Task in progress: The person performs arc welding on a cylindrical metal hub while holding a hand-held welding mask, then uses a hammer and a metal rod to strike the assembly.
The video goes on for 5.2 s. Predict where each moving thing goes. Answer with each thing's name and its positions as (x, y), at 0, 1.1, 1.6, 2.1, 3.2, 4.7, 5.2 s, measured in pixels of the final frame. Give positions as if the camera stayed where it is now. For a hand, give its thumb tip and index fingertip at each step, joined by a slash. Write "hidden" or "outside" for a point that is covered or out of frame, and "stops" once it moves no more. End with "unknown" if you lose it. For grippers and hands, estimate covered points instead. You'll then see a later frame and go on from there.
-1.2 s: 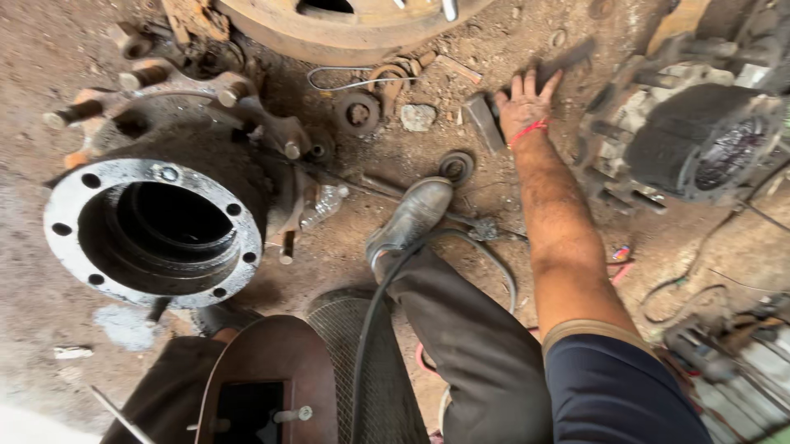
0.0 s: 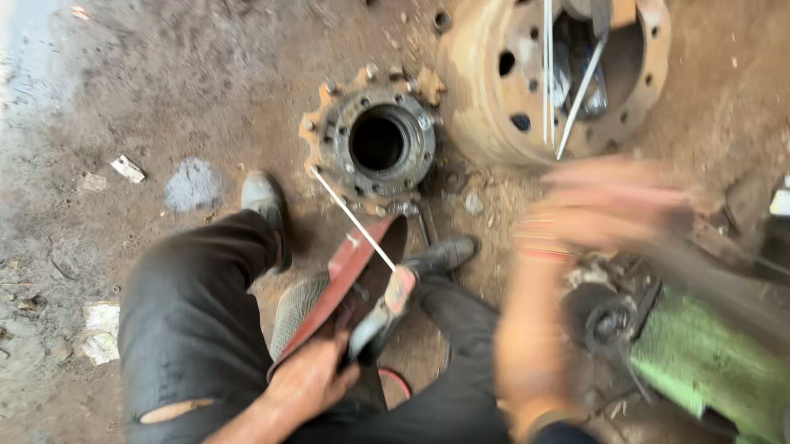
hammer: (704, 274) (620, 113) (484, 121) (446, 163) (679, 294) (470, 144) (494, 226)
reddish-brown welding mask: (339, 296) (338, 289) (334, 300) (333, 290) (328, 293) (324, 284) (336, 278)
electrode holder with welding rod: (384, 311) (378, 305) (374, 310) (377, 297) (372, 293) (369, 283) (372, 281)
left hand: (355, 371)/(345, 341) (357, 373)/(345, 328) (353, 373)/(339, 335) (354, 371)/(343, 338) (353, 363)/(337, 318) (353, 354)/(335, 325) (356, 351)/(338, 319)
right hand: (537, 174)/(541, 177) (552, 127)/(551, 125) (459, 150)/(460, 157) (467, 173)/(466, 176) (514, 151)/(509, 160) (449, 184)/(449, 189) (517, 223)/(506, 218)

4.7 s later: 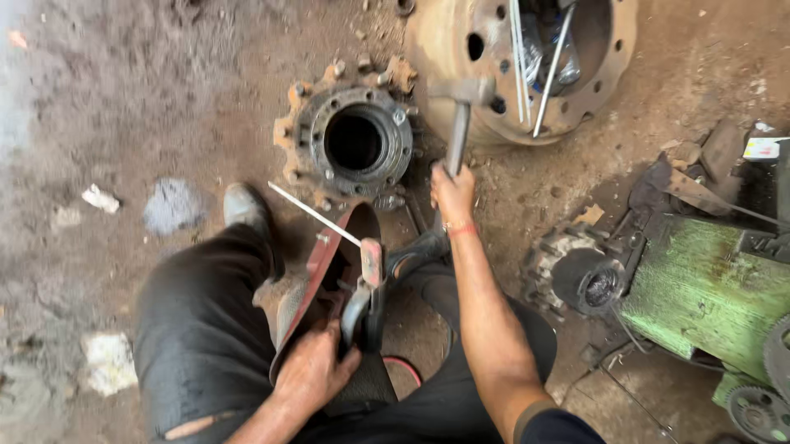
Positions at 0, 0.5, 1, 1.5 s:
hammer: (459, 130) (493, 210) (495, 220) (495, 220)
reddish-brown welding mask: (323, 290) (334, 282) (344, 287) (356, 336)
electrode holder with welding rod: (368, 284) (370, 282) (380, 273) (414, 318)
left hand: (358, 357)/(338, 328) (361, 353)/(341, 322) (369, 347)/(352, 321) (385, 386)/(368, 341)
right hand: (441, 175)/(441, 180) (516, 205)/(505, 201) (392, 304)/(391, 277) (387, 357)/(421, 303)

